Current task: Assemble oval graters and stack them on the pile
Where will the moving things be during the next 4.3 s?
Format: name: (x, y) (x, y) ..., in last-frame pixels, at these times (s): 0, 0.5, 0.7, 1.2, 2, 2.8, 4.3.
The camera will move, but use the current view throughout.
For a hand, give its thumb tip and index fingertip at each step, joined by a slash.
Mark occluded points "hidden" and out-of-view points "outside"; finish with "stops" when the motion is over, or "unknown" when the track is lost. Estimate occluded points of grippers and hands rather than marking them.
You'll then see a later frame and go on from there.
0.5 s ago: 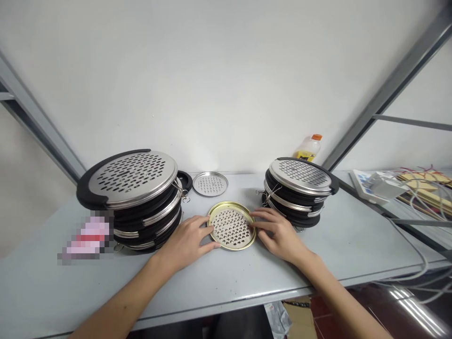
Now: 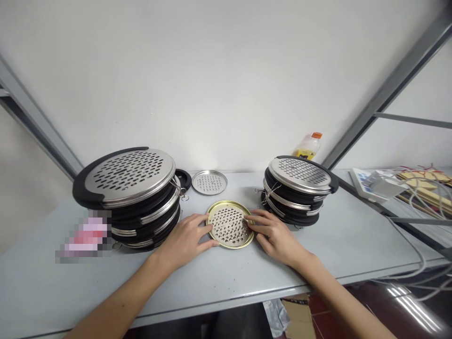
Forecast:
gold-rimmed perforated tray: (230, 224) (230, 223) (229, 224) (230, 224) (229, 224) (228, 223) (224, 215)
right hand: (258, 232)/(243, 229) (254, 227)/(243, 221) (246, 233)/(241, 231) (244, 232)/(241, 235) (244, 235)/(238, 226) (243, 231)/(245, 209) (241, 226)/(234, 218)

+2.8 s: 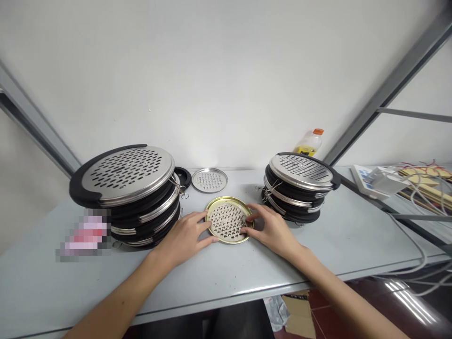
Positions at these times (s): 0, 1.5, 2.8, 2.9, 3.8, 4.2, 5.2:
right hand: (244, 229)/(246, 206) (241, 224)/(234, 216) (239, 234)/(237, 227) (240, 233)/(239, 230) (239, 209)/(227, 209) (240, 211)/(229, 209) (237, 213)/(226, 209)

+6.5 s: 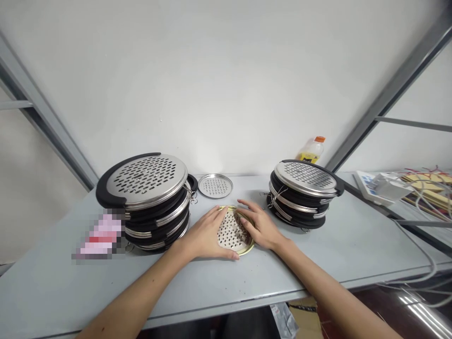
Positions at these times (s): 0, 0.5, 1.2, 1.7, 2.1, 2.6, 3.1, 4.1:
gold-rimmed perforated tray: (233, 231) (233, 231) (233, 232) (228, 223) (228, 223) (237, 222) (237, 222) hidden
silver perforated lid: (215, 186) (215, 186) (215, 186) (214, 185) (215, 184) (224, 178) (228, 200) (229, 215)
left hand: (238, 260)/(229, 207) (238, 260)/(230, 208) (235, 260)/(230, 211) (231, 245)/(217, 209) (230, 245)/(218, 210) (226, 215)/(201, 185) (224, 223)/(212, 190) (231, 237)/(215, 202)
right hand: (242, 220)/(235, 211) (241, 221)/(237, 199) (245, 206)/(239, 198) (218, 197)/(216, 199) (219, 193)/(218, 196) (250, 162)/(242, 165) (251, 190)/(245, 185) (239, 211)/(241, 196)

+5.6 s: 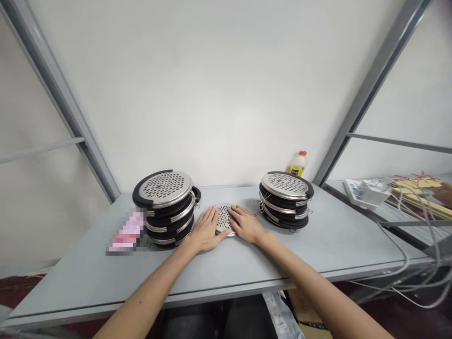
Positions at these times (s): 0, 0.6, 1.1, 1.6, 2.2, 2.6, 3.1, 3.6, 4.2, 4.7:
silver perforated lid: (223, 219) (226, 224) (227, 224) (227, 234) (230, 234) (232, 236) (234, 234) (241, 227) (248, 213) (236, 220)
black plastic base: (196, 194) (196, 194) (196, 194) (197, 193) (218, 196) (221, 197) (224, 200) (224, 201) (224, 221) (218, 220)
left hand: (229, 231)/(219, 211) (228, 230)/(220, 212) (226, 231)/(220, 212) (226, 237)/(222, 215) (226, 232)/(224, 216) (227, 234)/(226, 216) (223, 218)/(223, 206) (220, 209)/(223, 206) (219, 232)/(224, 220) (217, 227)/(216, 214)
right hand: (230, 220)/(227, 210) (237, 220)/(228, 214) (236, 210)/(228, 206) (201, 202)/(193, 201) (213, 203)/(208, 197) (209, 203)/(204, 205) (245, 267)/(233, 230) (255, 244)/(246, 228) (262, 228)/(256, 214) (251, 236)/(238, 228)

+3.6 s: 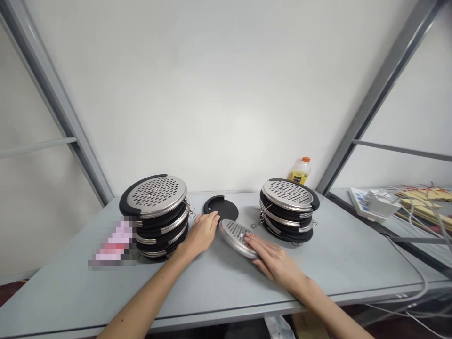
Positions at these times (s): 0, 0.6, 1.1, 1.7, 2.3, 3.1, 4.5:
silver perforated lid: (239, 239) (246, 224) (234, 232) (228, 231) (222, 230) (226, 231) (218, 212)
black plastic base: (221, 209) (220, 232) (214, 230) (214, 227) (214, 229) (216, 230) (215, 219)
left hand: (217, 218)/(221, 214) (215, 245)/(220, 231) (213, 238)/(213, 223) (215, 242)/(214, 221) (219, 247)/(214, 219) (219, 247)/(206, 218) (212, 230)/(212, 217)
right hand: (254, 260)/(244, 241) (262, 242)/(255, 225) (250, 250)/(235, 240) (242, 251)/(231, 231) (230, 247)/(221, 231) (241, 247)/(235, 219) (246, 229)/(240, 219)

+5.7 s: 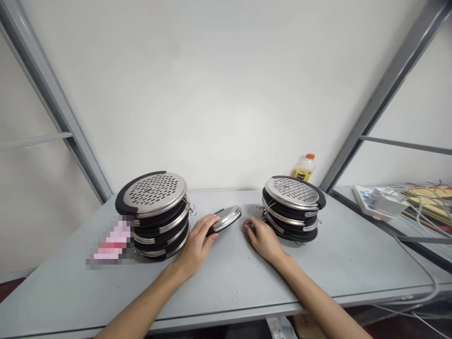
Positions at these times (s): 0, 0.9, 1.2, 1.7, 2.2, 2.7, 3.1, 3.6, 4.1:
silver perforated lid: (225, 218) (222, 227) (222, 227) (222, 228) (224, 224) (223, 208) (226, 199) hidden hidden
black plastic base: (219, 224) (210, 222) (210, 222) (211, 222) (212, 219) (224, 222) (226, 224) (226, 233) (226, 239)
small wire clip: (245, 227) (229, 205) (235, 205) (238, 204) (237, 205) hidden hidden hidden (235, 215)
left hand: (214, 232)/(219, 219) (217, 249)/(227, 239) (218, 250)/(227, 239) (220, 249)/(225, 232) (219, 244)/(221, 223) (208, 223)/(213, 217) (215, 233)/(204, 206) (224, 255)/(217, 220) (229, 257)/(219, 228)
right hand: (247, 226)/(245, 227) (231, 207)/(229, 200) (235, 204)/(234, 198) (237, 200)/(232, 200) (238, 200)/(231, 199) (238, 211)/(235, 202) (235, 208)/(238, 207) (230, 211)/(236, 222) (234, 208)/(226, 203)

